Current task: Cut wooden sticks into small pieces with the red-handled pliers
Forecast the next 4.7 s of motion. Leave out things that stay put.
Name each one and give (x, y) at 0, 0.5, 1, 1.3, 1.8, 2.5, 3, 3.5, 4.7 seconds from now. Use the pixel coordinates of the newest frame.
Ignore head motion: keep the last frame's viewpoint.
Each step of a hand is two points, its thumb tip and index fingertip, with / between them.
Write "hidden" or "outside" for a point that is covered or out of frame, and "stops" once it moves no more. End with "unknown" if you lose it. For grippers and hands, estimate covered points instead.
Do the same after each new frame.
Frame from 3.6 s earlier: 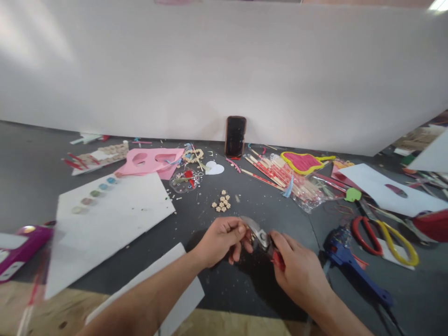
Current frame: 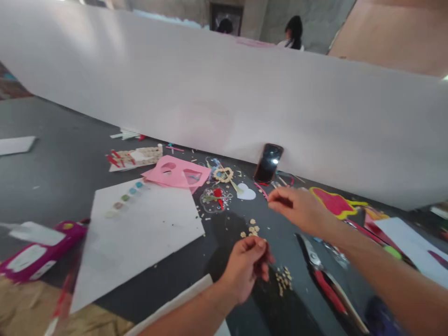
red-handled pliers: (322, 275) (322, 275) (322, 275) (328, 287) (347, 275) (308, 288) (303, 291) (303, 293) (305, 299)
wooden stick: (258, 243) (266, 251) (268, 254) (272, 260) (273, 260) (276, 255) (278, 259) (276, 260) (276, 263)
left hand: (267, 239)/(267, 248) (272, 249)/(272, 253) (275, 255)/(275, 258) (279, 259)/(278, 264) (280, 263)/(279, 266) (281, 258)/(278, 260) (284, 263)/(279, 265) (285, 264)/(280, 269) (285, 266)/(282, 273)
right hand: (271, 204)/(268, 205) (299, 282)/(289, 279) (301, 283)/(286, 274) (329, 289)/(327, 289) (347, 284)/(347, 293) (315, 297)/(303, 286) (312, 305)/(300, 293) (314, 309)/(301, 297) (307, 306)/(301, 273)

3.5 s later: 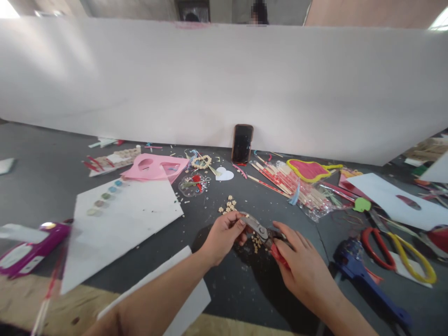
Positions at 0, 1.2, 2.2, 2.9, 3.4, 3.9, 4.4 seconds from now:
right hand: (282, 253)/(272, 247) (278, 253)/(272, 228) (282, 254)/(271, 229) (284, 258)/(273, 236) (283, 255)/(271, 229) (280, 254)/(270, 228) (284, 259)/(272, 236)

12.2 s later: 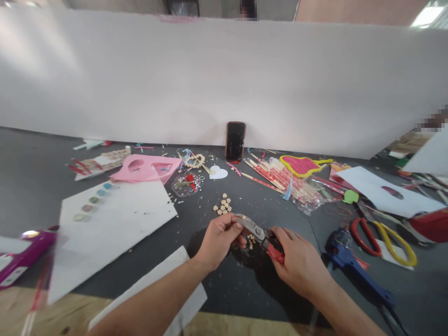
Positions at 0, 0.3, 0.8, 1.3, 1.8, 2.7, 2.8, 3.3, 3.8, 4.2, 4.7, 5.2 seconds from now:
right hand: (275, 249)/(269, 234) (273, 246)/(267, 225) (272, 249)/(264, 220) (271, 248)/(263, 222) (274, 250)/(265, 228) (274, 250)/(264, 226) (278, 253)/(265, 228) (274, 248)/(264, 222) (276, 253)/(264, 228) (274, 248)/(264, 224) stops

